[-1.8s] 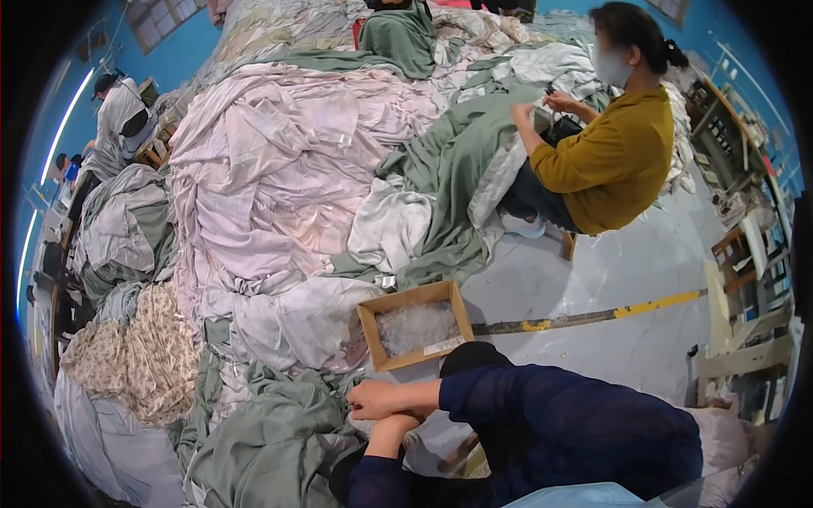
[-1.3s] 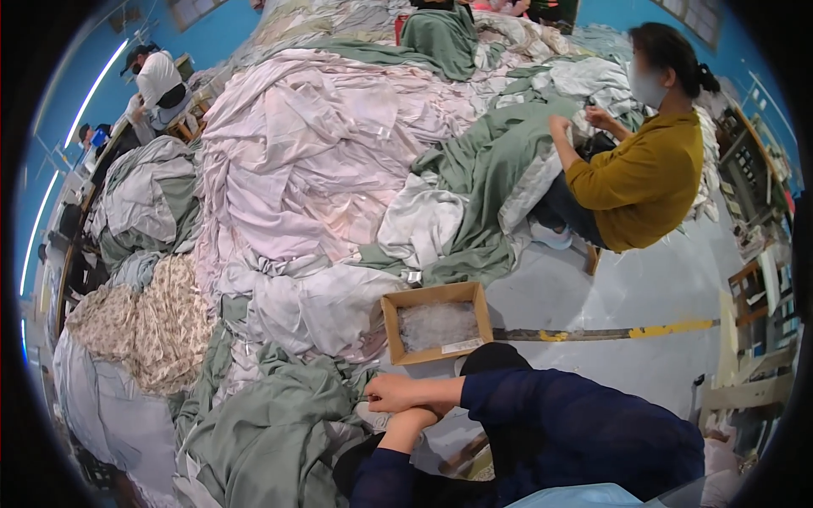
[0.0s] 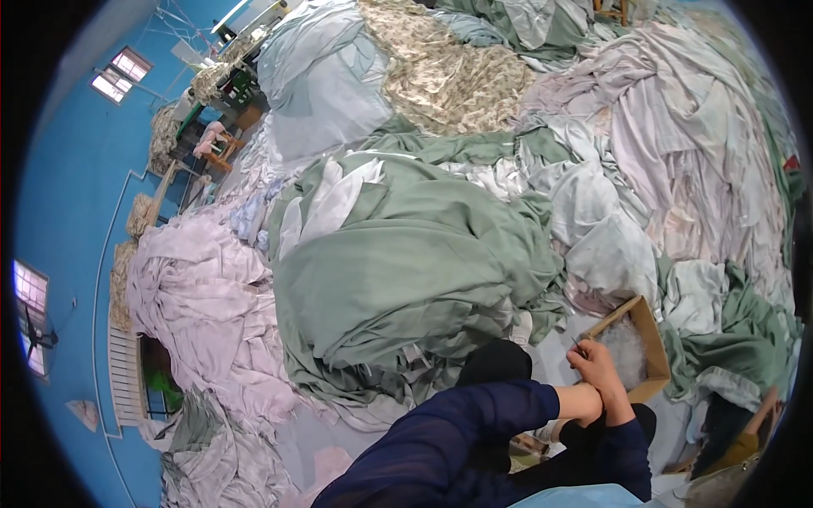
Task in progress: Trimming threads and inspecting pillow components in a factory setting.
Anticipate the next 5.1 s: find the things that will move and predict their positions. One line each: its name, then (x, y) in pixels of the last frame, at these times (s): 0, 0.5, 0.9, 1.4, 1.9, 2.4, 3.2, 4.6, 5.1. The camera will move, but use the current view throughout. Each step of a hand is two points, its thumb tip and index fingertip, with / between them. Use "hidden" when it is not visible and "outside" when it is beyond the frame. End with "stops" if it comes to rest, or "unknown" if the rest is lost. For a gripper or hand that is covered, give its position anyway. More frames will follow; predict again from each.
green and white fabric cover: hidden hidden (687, 172) (687, 172) (651, 151) (640, 133) (754, 276) outside outside
small black thread snips: (579, 349) (588, 342) (599, 336) (616, 310) (631, 283) (644, 256) hidden (575, 480) outside
left hand: (577, 424)/(582, 417) (582, 423)/(591, 405) (581, 414)/(593, 397) (575, 418)/(601, 391) (581, 389)/(602, 357) (590, 266)/(596, 276) (544, 301)/(574, 285) (489, 456)/(493, 447) (550, 462)/(590, 448)
right hand: (571, 355)/(575, 357) (580, 344)/(584, 342) (591, 335)/(591, 334) (638, 242)/(638, 243) (612, 185)/(608, 179) (629, 274)/(630, 272) (666, 337)/(652, 322) (565, 479)/(568, 473) outside

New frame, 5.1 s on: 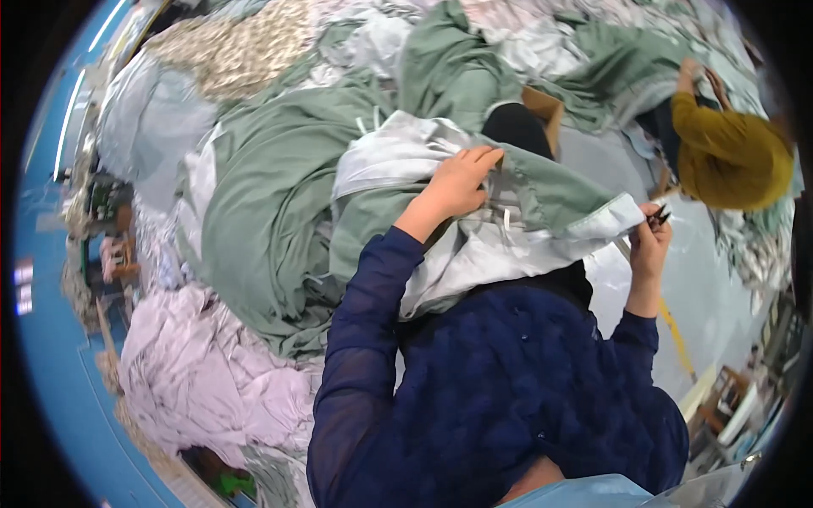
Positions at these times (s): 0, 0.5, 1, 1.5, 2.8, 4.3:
green and white fabric cover: (457, 210) (481, 203) (507, 188) (503, 183) (476, 183) (464, 210)
small black thread snips: (658, 218) (602, 254) (646, 210) (623, 182) (571, 139) (688, 158)
left hand: (482, 195)/(498, 152) (511, 195)/(533, 163) (519, 153)/(516, 158) (492, 157)/(489, 164) (500, 162)/(501, 158) (214, 230)/(211, 223)
right hand: (636, 216)/(635, 212) (592, 254)/(588, 230) (627, 202)/(623, 203) (609, 175)/(601, 187) (546, 152)/(559, 151) (673, 165)/(681, 170)

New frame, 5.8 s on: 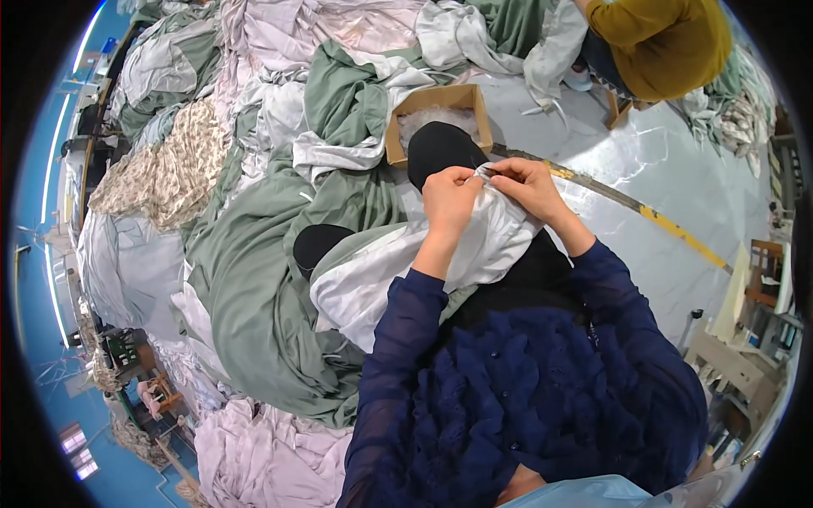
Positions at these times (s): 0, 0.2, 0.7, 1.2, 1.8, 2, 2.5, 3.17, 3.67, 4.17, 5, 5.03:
small black thread snips: (493, 171) (490, 172) (487, 172) (487, 171) (486, 172) (486, 172) (503, 160) (537, 211) (537, 229) (534, 226) (514, 200) (513, 199)
left hand: (479, 179)/(473, 176) (478, 178)/(477, 176) (477, 177)/(476, 176) (478, 176)/(476, 175) (479, 177)/(476, 175) (479, 176)/(476, 175) (482, 185)/(479, 184) (482, 239)/(485, 241) (480, 255)/(482, 257) (483, 258)/(484, 259) (474, 242)/(480, 227) (474, 242)/(479, 227)
right hand: (496, 179)/(492, 173) (492, 180)/(487, 170) (490, 178)/(486, 171) (491, 179)/(487, 173) (488, 179)/(485, 173) (487, 177)/(485, 174) (498, 173)/(494, 148) (537, 211)/(538, 205) (542, 226)/(541, 219) (516, 228)/(519, 226) (497, 171)/(489, 164) (506, 203)/(495, 188)

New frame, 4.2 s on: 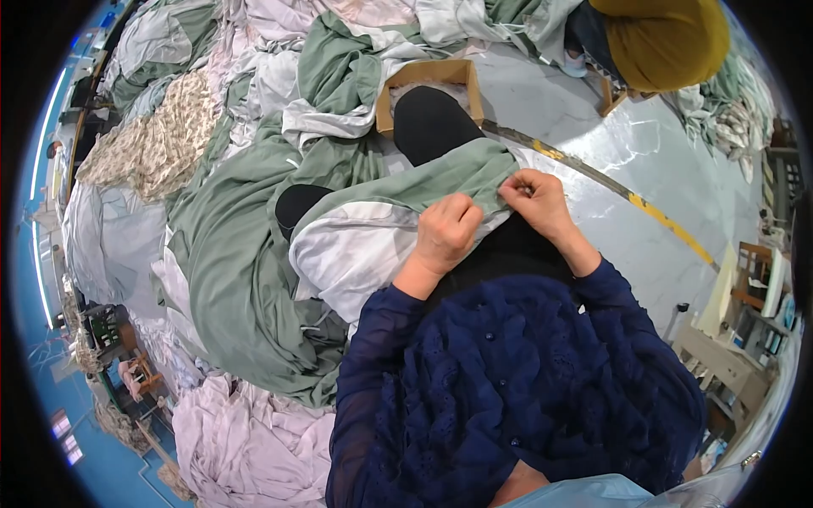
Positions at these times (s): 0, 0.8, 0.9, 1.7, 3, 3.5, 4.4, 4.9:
green and white fabric cover: (391, 229) (379, 216) (380, 218) (399, 236) (388, 254) (385, 256) (379, 249) (380, 252)
small black thread snips: (523, 189) (504, 159) (504, 157) hidden (351, 216) (357, 209) (346, 197) (346, 216)
left hand: (471, 217)/(472, 218) (462, 201)/(469, 184) (462, 200)/(468, 184) (342, 244)/(305, 223) (356, 246)/(308, 232) (356, 250)/(306, 234) (331, 221)/(329, 224) (331, 224)/(333, 230)
right hand: (505, 190)/(508, 189) (489, 129)/(480, 123) (496, 160)/(486, 146) (552, 130)/(550, 128) (355, 210)/(344, 204) (358, 214)/(347, 210) (344, 203)/(341, 196) (356, 219)/(346, 209)

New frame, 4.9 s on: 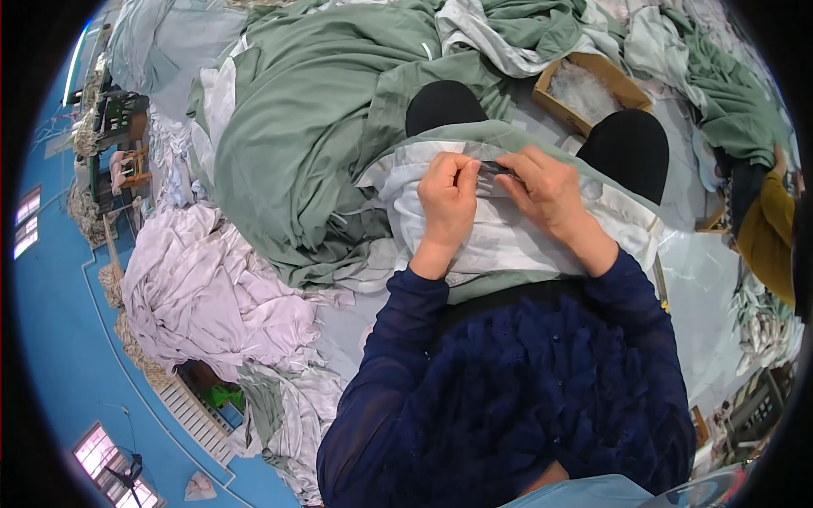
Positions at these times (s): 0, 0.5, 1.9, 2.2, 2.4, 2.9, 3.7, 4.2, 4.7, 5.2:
small black thread snips: (498, 169) (494, 165) (488, 164) (486, 163) (485, 163) (518, 146) (499, 161) (489, 169) (510, 140) (499, 134)
right hand: (505, 179)/(505, 163) (504, 176)/(504, 160) (503, 176)/(501, 160) (504, 175)/(501, 161) (504, 175)/(502, 160) (502, 162)/(494, 140) (618, 75)/(627, 64) (489, 175)/(486, 159) (495, 154)/(495, 157) (485, 148)/(488, 153)

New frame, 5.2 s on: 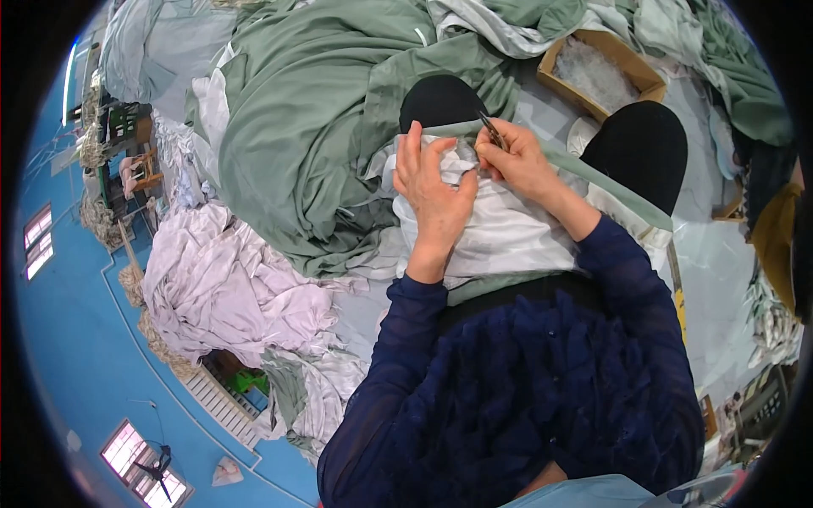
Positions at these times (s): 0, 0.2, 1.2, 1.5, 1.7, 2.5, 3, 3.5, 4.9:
small black thread snips: (493, 132) (500, 128) (486, 175) (478, 175) (474, 174) (474, 171) (496, 164) (624, 79) (493, 139)
left hand: (470, 174)/(451, 144) (471, 173)/(453, 143) (457, 169)/(452, 174) (457, 172)/(453, 177) (459, 174)/(452, 179) (466, 175)/(459, 181) (470, 176)/(463, 180) (469, 175)/(460, 166) (468, 176)/(451, 146)
right hand: (478, 148)/(481, 153) (483, 146)/(486, 152) (495, 188)/(492, 164) (494, 188)/(490, 169) (494, 189)/(488, 171) (502, 191)/(491, 166) (482, 178)/(484, 153) (606, 70)/(613, 63) (494, 145)/(496, 135)

